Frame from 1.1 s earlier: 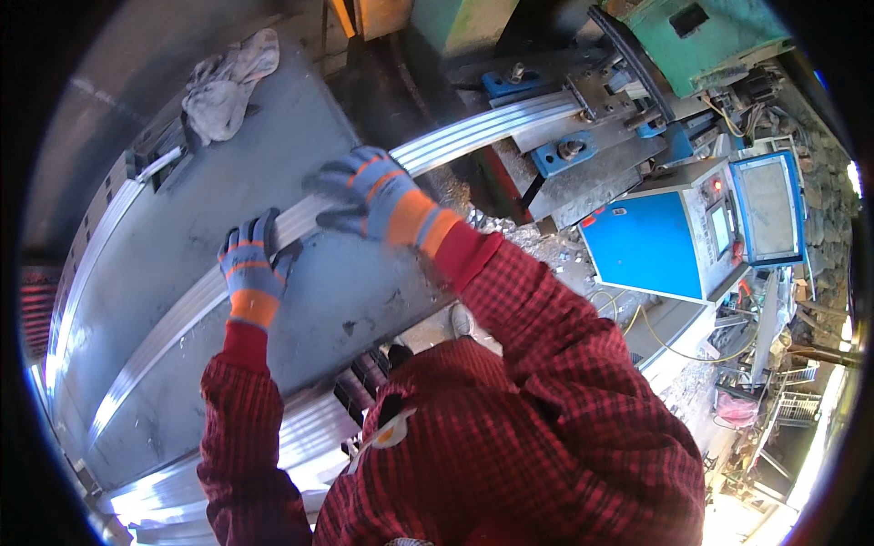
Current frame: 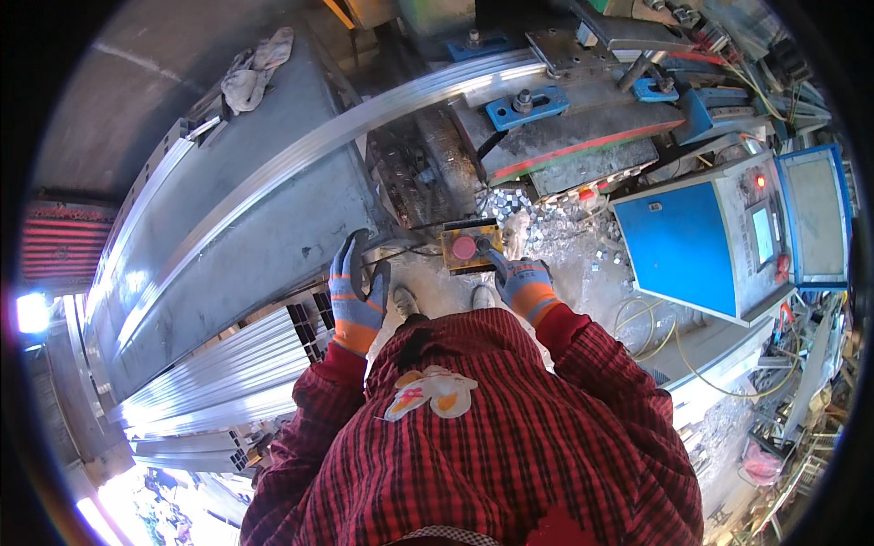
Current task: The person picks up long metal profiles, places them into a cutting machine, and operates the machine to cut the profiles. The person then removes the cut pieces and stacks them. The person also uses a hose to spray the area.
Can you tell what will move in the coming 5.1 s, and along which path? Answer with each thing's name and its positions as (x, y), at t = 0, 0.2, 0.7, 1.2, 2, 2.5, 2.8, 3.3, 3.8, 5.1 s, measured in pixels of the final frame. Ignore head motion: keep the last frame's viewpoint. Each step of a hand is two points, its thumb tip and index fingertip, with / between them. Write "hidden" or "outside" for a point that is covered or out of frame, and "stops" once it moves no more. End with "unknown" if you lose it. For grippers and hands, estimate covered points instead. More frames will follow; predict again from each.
left hand: (378, 270)/(360, 236) (385, 288)/(367, 259) (417, 312)/(401, 286) (373, 311)/(341, 286) (329, 284)/(295, 262) (326, 290)/(293, 265) (322, 293)/(288, 269) (328, 294)/(290, 269) (329, 294)/(290, 268) (321, 295)/(285, 270)
right hand: (499, 276)/(491, 251) (494, 270)/(488, 243) (535, 285)/(534, 269) (526, 338)/(526, 335) (510, 331)/(512, 328) (515, 334)/(519, 330) (513, 338)/(517, 333) (517, 334)/(520, 331) (508, 336)/(512, 333) (525, 300)/(531, 284)

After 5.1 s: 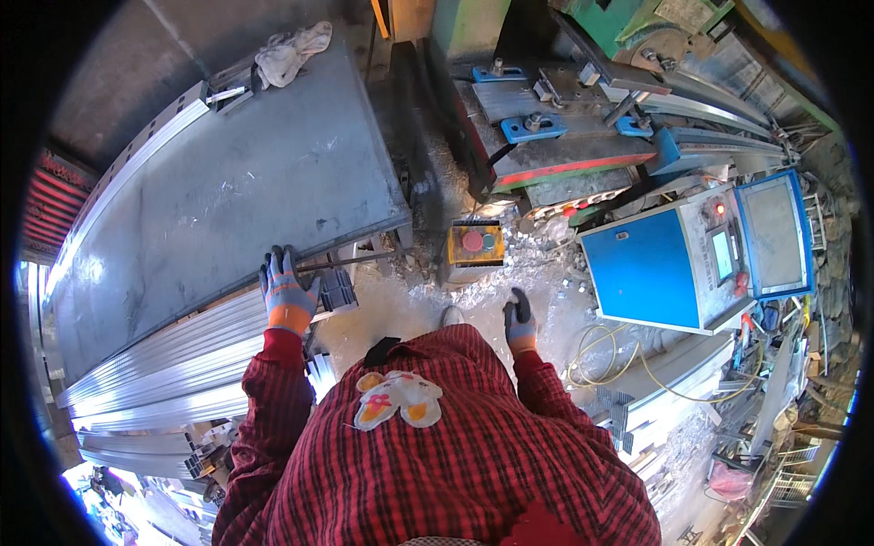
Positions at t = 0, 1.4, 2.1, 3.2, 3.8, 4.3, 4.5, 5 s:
left hand: (317, 279)/(284, 248) (344, 282)/(319, 246) (347, 283)/(320, 248) unknown
right hand: (509, 304)/(515, 290) (484, 348)/(490, 342) (477, 339)/(480, 336) stops

